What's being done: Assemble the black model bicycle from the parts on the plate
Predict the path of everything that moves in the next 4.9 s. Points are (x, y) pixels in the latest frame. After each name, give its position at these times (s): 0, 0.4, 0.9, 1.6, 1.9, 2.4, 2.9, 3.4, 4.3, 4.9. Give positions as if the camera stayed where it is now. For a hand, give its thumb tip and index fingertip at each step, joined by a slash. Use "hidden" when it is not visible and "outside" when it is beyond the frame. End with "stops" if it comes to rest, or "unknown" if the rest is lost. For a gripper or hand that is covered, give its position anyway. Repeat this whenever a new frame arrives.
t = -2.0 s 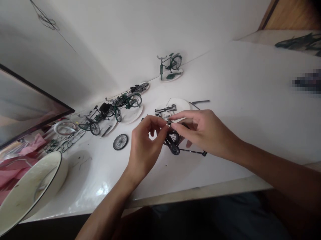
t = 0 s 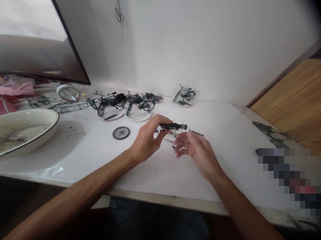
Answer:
black model bicycle frame with rear wheel: (172, 127) (181, 138) (186, 133) (196, 116) (195, 118) (190, 120) (185, 123) (184, 126) (182, 126) (181, 127)
left hand: (168, 130)/(172, 124) (171, 139)/(184, 131) (177, 146)/(194, 144) (168, 120)/(170, 120) (172, 133)/(171, 137) (170, 131)/(170, 133) (175, 134)/(176, 136) (176, 135)/(178, 134) (175, 140)/(178, 139) (175, 138)/(177, 143)
right hand: (189, 131)/(179, 138) (187, 132)/(173, 138) (186, 133)/(179, 135) (197, 118)/(191, 120) (195, 119)/(191, 122) (190, 122)/(185, 125) (183, 126)/(179, 131) (182, 127)/(178, 133) (179, 129)/(176, 135) (179, 130)/(177, 136)

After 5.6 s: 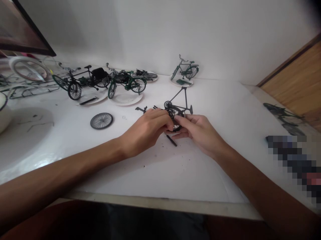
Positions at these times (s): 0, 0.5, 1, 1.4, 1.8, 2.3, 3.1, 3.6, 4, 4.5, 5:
black model bicycle frame with rear wheel: (177, 111) (177, 110) (176, 112) (175, 113) (172, 113) (170, 114) (170, 122) (170, 123) (171, 121) (170, 120) (181, 105)
left hand: (167, 125)/(170, 131) (170, 127)/(172, 133) (169, 127)/(172, 133) (167, 128)/(175, 135) (177, 139)/(178, 140) (174, 140)/(180, 141) (165, 128)/(175, 128) (164, 127)/(172, 124) (166, 123)/(172, 118) (169, 115)/(168, 121) (147, 96)/(145, 101)
right hand: (174, 116)/(170, 123) (173, 115)/(172, 125) (174, 115)/(171, 124) (172, 118)/(171, 126) (170, 122)/(173, 131) (172, 123)/(173, 133) (170, 123)/(164, 130) (169, 123)/(164, 130) (171, 121)/(164, 127) (176, 118)/(164, 131) (181, 114)/(178, 118)

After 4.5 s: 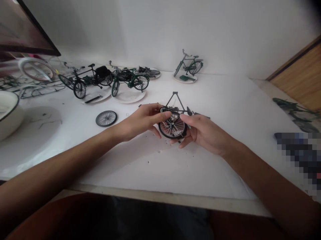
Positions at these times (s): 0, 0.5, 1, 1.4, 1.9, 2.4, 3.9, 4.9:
black model bicycle frame with rear wheel: (174, 117) (185, 102) (195, 94) (200, 93) (199, 94) (204, 93) (188, 103) (189, 106)
left hand: (173, 112)/(171, 118) (150, 93)/(148, 98) (145, 98)/(147, 94) (164, 125)/(169, 123) (174, 105)/(172, 103) (168, 103)/(170, 102) (188, 110)/(192, 112) (187, 113)/(189, 115)
right hand: (180, 115)/(168, 128) (185, 111)/(182, 114) (193, 107)/(195, 108) (199, 104)/(198, 103) (198, 104)/(197, 106) (201, 103)/(203, 108) (188, 114)/(194, 118) (188, 117)/(198, 122)

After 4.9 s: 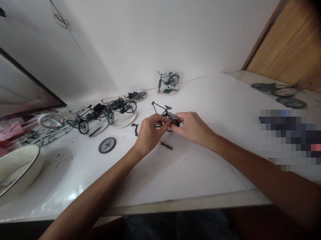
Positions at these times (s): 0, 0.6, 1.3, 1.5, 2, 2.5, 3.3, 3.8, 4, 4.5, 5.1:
black model bicycle frame with rear wheel: (168, 117) (167, 117) (161, 122) (162, 123) (163, 124) (163, 124) (165, 119) (164, 118) (164, 117) (163, 117) (167, 118)
left hand: (168, 123)/(171, 124) (167, 124)/(170, 124) (165, 123)/(165, 125) (165, 122)/(160, 121) (166, 122)/(161, 120) (165, 122)/(162, 119) (166, 120)/(165, 117) (169, 122)/(166, 115) (167, 121)/(164, 109) (163, 118)/(164, 113) (167, 120)/(171, 109)
right hand: (171, 126)/(180, 128) (171, 127)/(179, 129) (167, 128)/(167, 130) (167, 128)/(167, 130) (166, 128)/(166, 131) (166, 127)/(168, 130) (169, 124)/(164, 119) (168, 124)/(163, 114) (168, 122)/(164, 115) (170, 121)/(164, 115) (167, 123)/(167, 119)

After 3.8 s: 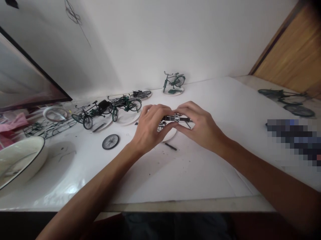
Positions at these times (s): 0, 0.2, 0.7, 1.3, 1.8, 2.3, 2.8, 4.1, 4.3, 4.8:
black model bicycle frame with rear wheel: (172, 119) (172, 117) (171, 117) (175, 119) (170, 110) (171, 111) (181, 103) (170, 117) stops
left hand: (177, 123)/(174, 116) (174, 122)/(173, 110) (171, 119)/(172, 114) (175, 120)/(181, 110) (137, 105)/(131, 96) (165, 114)/(165, 115) (143, 124)/(145, 124) (148, 129)/(150, 133) (147, 129)/(148, 134) (149, 132)/(156, 131)
right hand: (175, 124)/(171, 114) (175, 123)/(172, 115) (176, 122)/(171, 116) (174, 124)/(173, 119) (178, 115)/(177, 118) (176, 121)/(173, 119) (180, 112)/(182, 113) (174, 126)/(175, 122) (174, 125)/(176, 122) (172, 126)/(174, 124)

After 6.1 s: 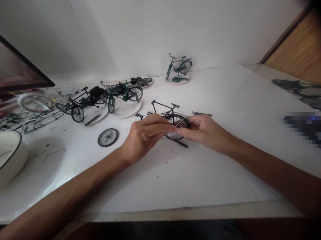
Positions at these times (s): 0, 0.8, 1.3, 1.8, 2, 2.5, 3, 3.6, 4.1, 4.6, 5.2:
black model bicycle frame with rear wheel: (171, 120) (169, 123) (169, 125) (169, 128) (169, 129) (169, 131) (168, 131) (168, 130) (169, 131) (170, 134) (169, 137)
left hand: (170, 131)/(177, 130) (174, 135)/(177, 134) (174, 135)/(177, 134) (173, 135)/(181, 133) (176, 138)/(181, 135) (178, 138)/(175, 132) (176, 134)/(179, 133) (174, 133)/(182, 136) (175, 134)/(176, 133) (178, 140)/(182, 139) (181, 143)/(183, 138)
right hand: (174, 131)/(178, 134) (174, 135)/(177, 137) (173, 134)/(178, 139) (176, 133)/(182, 141) (176, 135)/(181, 143) (176, 134)/(178, 142) stops

